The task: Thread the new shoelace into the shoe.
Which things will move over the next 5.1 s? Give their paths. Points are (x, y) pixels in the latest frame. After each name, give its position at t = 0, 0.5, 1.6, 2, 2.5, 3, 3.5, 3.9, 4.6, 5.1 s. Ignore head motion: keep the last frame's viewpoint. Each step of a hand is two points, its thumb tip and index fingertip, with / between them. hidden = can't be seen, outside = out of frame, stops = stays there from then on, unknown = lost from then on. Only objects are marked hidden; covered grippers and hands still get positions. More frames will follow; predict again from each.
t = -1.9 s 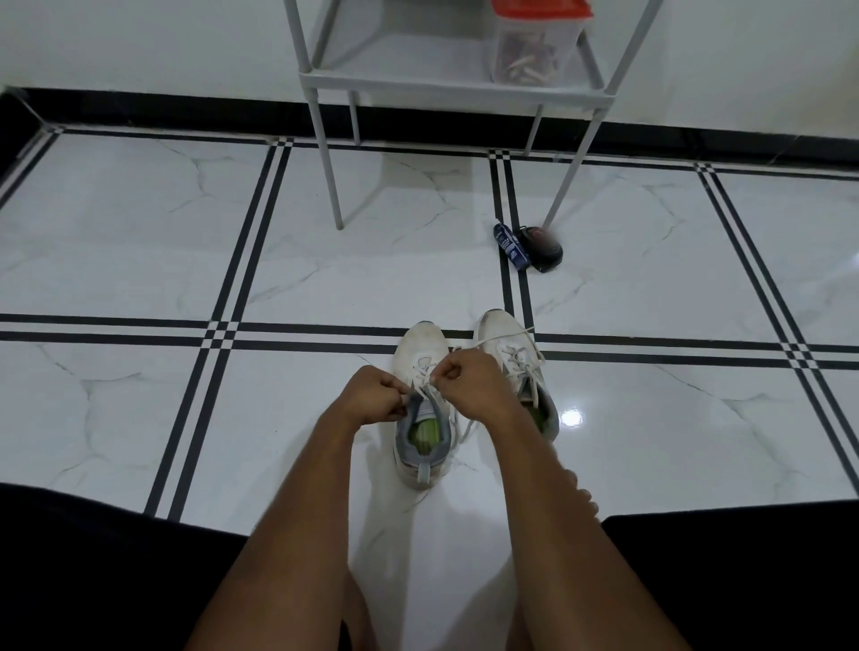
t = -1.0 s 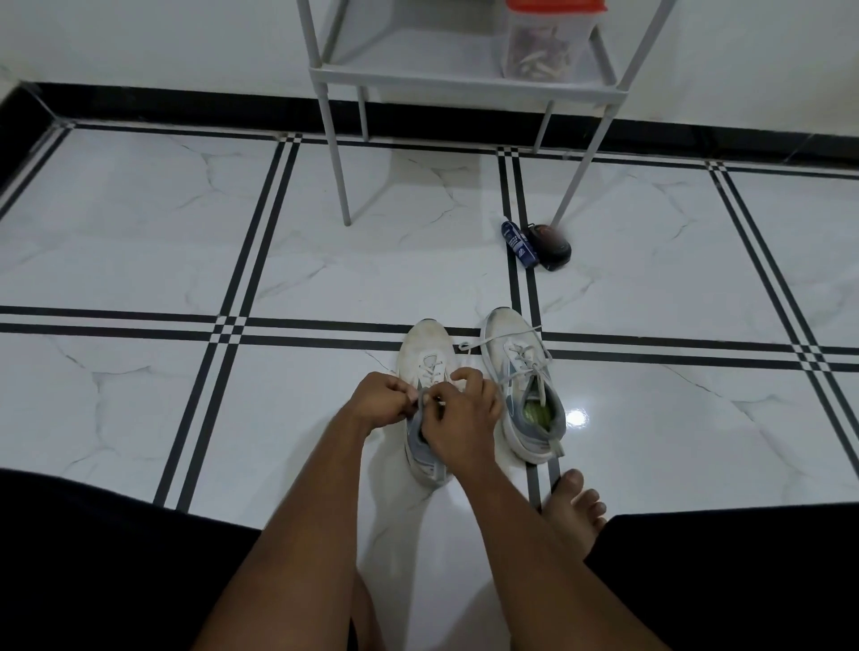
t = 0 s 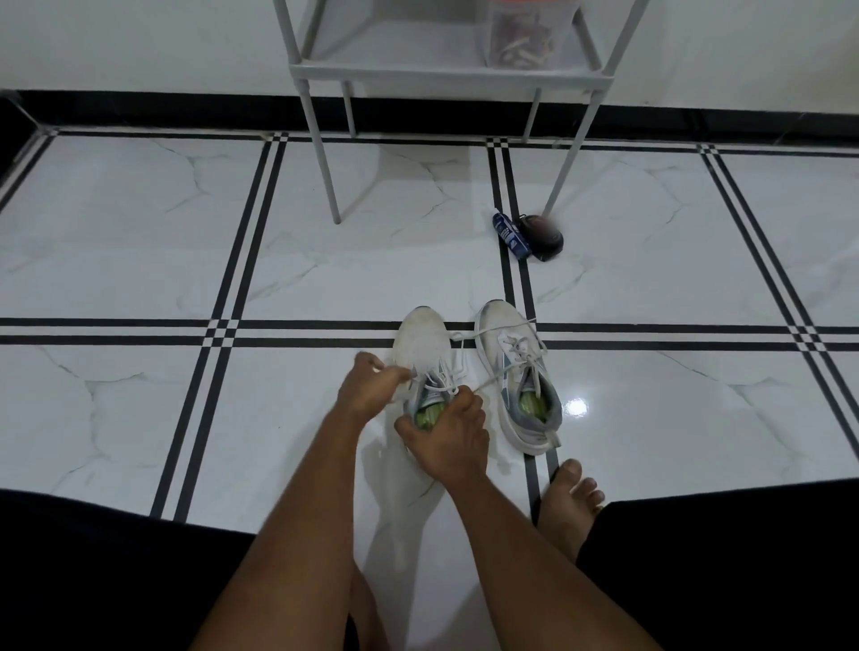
white sneaker with green insole: (425, 383) (426, 382) (420, 395) (420, 395) (420, 395) (420, 395) (420, 395) (420, 395) (413, 372) (419, 399)
white shoelace: (432, 376) (427, 378) (417, 361) (422, 351) (424, 324) (429, 299) (429, 308) (427, 311) (413, 359) (418, 372)
left hand: (413, 366)/(387, 377) (377, 325)/(367, 310) (403, 327)/(416, 334) (414, 256)/(429, 278) (412, 85)/(432, 124) (445, 69)/(437, 72) (454, 59)/(450, 68) (441, 65)/(440, 73) (412, 387)/(404, 394) (437, 276)/(444, 257)
right hand: (399, 421)/(452, 398) (401, 416)/(450, 402) (436, 327)/(426, 341) (451, 247)/(439, 264) (471, 109)/(462, 138) (462, 72)/(469, 78) (469, 68)/(458, 75) (463, 74)/(459, 84) (422, 397)/(431, 403) (409, 341)/(413, 357)

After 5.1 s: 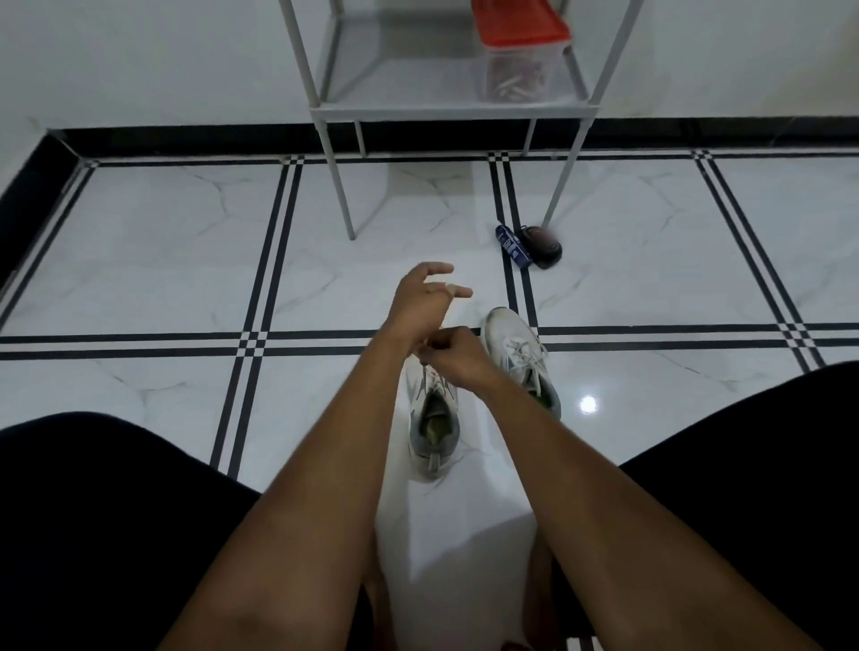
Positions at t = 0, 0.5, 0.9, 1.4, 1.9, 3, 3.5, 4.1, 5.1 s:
white shoelace: (429, 376) (435, 355) (437, 359) (433, 370) stops
left hand: (444, 292)/(450, 276) (423, 337)/(427, 332) (433, 344)/(415, 363) (350, 367)/(340, 377) (420, 393)/(417, 395) (437, 361)/(431, 366) (436, 360)/(431, 356) (434, 362)/(424, 365) (434, 352)/(431, 368)
right hand: (421, 349)/(425, 363) (450, 342)/(451, 341) (447, 339)/(449, 340) (511, 356)/(518, 358) (465, 398)/(460, 402) (441, 350)/(442, 361) (441, 368)/(435, 372) (444, 353)/(438, 361) (433, 368)/(439, 364)

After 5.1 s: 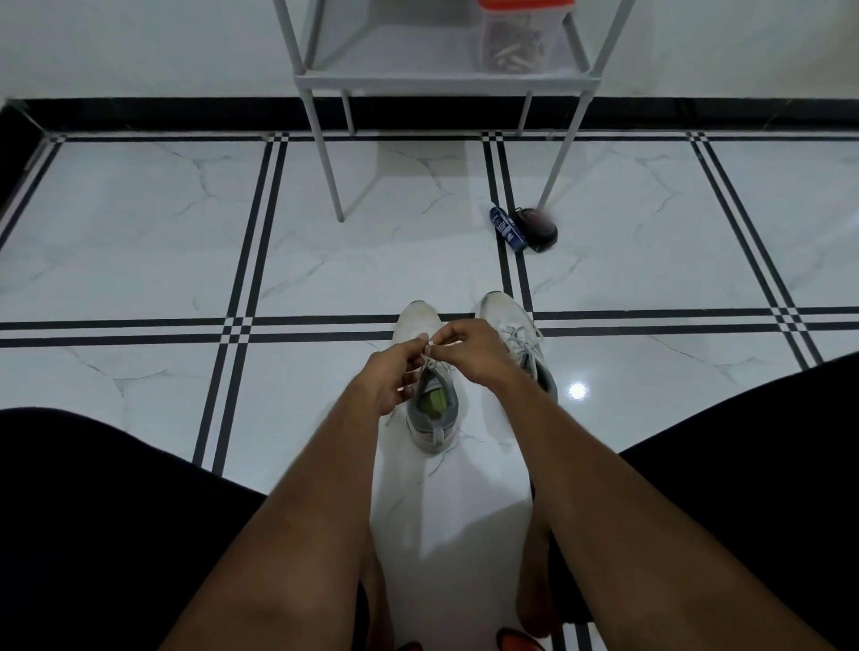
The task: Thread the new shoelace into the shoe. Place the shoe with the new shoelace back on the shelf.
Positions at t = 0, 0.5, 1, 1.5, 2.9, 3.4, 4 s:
white sneaker with green insole: (429, 380) (429, 380) (429, 380) (429, 380) (432, 360) (442, 241) outside
white sneaker with green insole: (517, 345) (517, 345) (517, 345) (517, 345) (490, 343) (534, 223) outside
white shoelace: (428, 353) (423, 351) (426, 359) (423, 357) (431, 350) (440, 224) hidden
left hand: (429, 338)/(426, 354) (409, 351)/(415, 341) (381, 362)/(386, 354) (370, 340)/(371, 340) (431, 363)/(427, 377) (442, 261)/(433, 270) outside
right hand: (428, 354)/(434, 349) (437, 345)/(442, 347) (476, 364)/(483, 372) (476, 366)/(480, 367) (496, 359)/(498, 373) (525, 236)/(526, 253) outside

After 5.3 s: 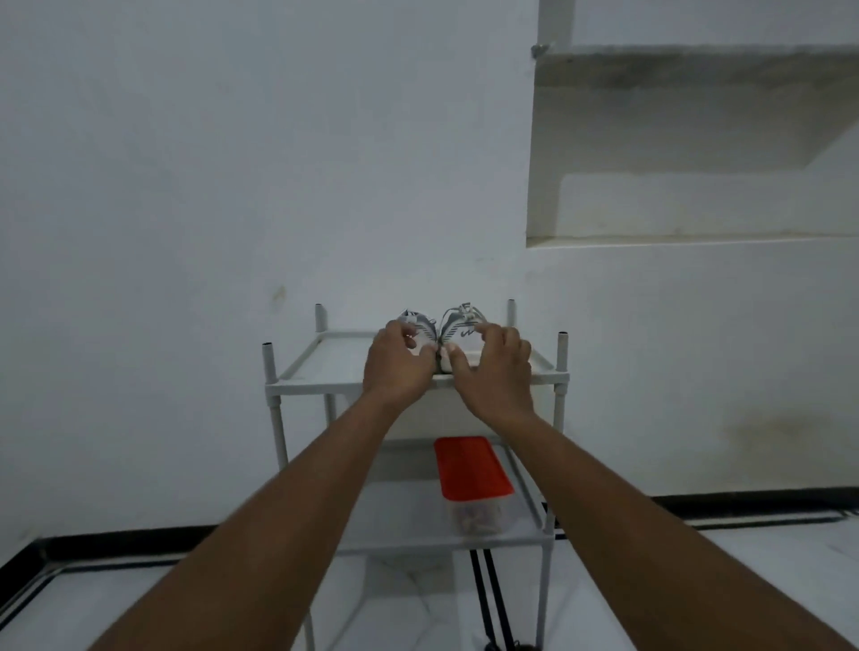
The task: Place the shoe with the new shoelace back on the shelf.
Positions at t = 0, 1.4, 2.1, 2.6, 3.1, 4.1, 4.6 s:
white sneaker with green insole: (463, 332) hidden (454, 352) stops
blue spray bottle: hidden outside (532, 502) (599, 181) (588, 119) (545, 205) (544, 211)
black oval shoe polish sponge: hidden outside (594, 471) (704, 185) (646, 137) (580, 223) (568, 236)
left hand: (431, 346)/(414, 337) outside (557, 498)/(519, 478) (642, 141)/(583, 163) (613, 101)/(579, 109) (556, 195)/(545, 197) (557, 201)/(544, 200)
right hand: (450, 348)/(477, 332) outside (583, 454)/(603, 453) (712, 116)/(727, 143) (645, 95)/(659, 112) (574, 204)/(584, 218) (565, 218)/(584, 230)

